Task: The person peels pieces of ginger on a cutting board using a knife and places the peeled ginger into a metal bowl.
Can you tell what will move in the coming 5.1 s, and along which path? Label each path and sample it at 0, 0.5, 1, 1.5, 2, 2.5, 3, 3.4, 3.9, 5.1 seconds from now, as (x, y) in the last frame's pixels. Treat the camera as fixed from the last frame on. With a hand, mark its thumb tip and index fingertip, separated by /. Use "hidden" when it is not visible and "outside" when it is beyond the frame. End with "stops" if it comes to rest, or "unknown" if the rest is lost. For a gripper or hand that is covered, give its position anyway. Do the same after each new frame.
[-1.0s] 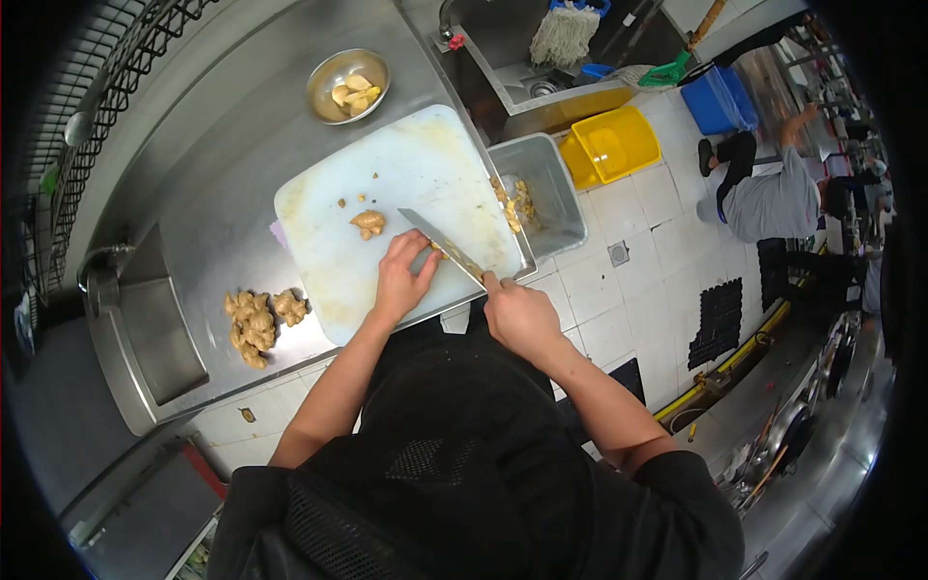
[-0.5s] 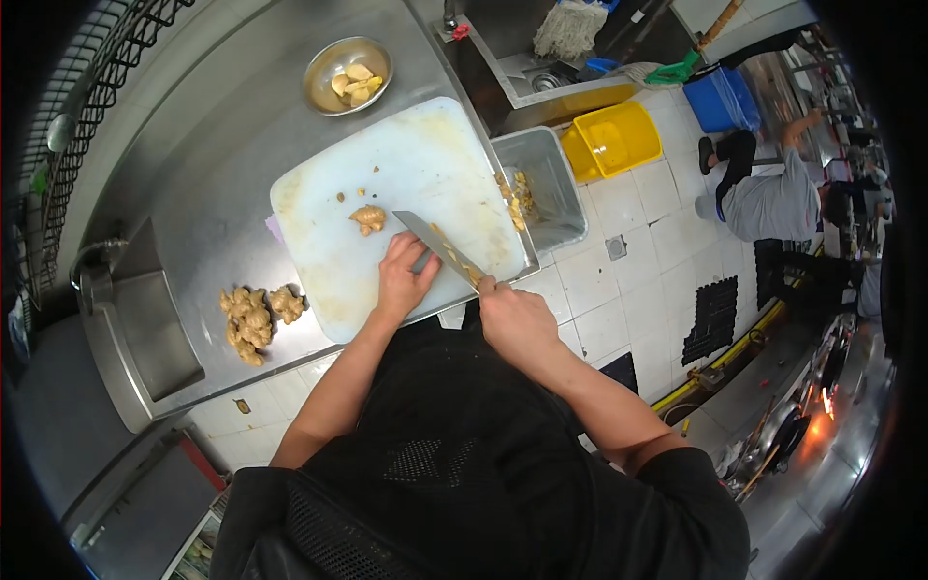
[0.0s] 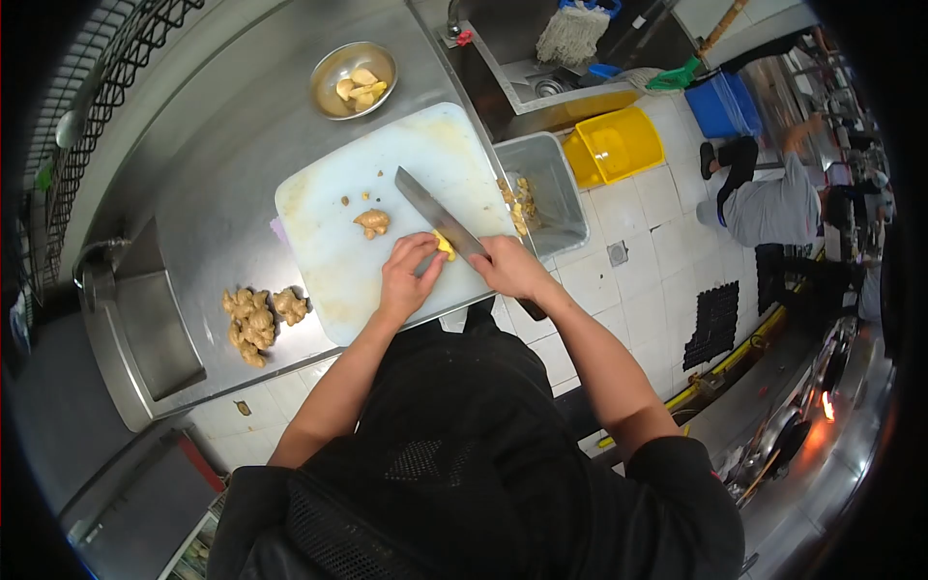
steel cleaver knife: (445, 223) (450, 258) (447, 245) (441, 229) (445, 261) (457, 222) (498, 227) (482, 227) (443, 262) (453, 232)
left hand: (443, 254)/(437, 242) (440, 258)/(436, 245) (444, 253)/(439, 240) (438, 262)/(434, 246) (436, 263)/(432, 247) (440, 262)/(434, 247) (412, 237)/(404, 244) (434, 253)/(431, 238) (431, 259)/(432, 244) (437, 254)/(437, 237)
right hand: (476, 254)/(480, 255) (493, 312)/(496, 304) (486, 290)/(488, 287) (474, 270)/(481, 272) (489, 306)/(496, 305) (489, 269)/(493, 272) (519, 270)/(525, 280) (509, 278)/(511, 271) (485, 317)/(487, 287) (483, 278)/(489, 282)

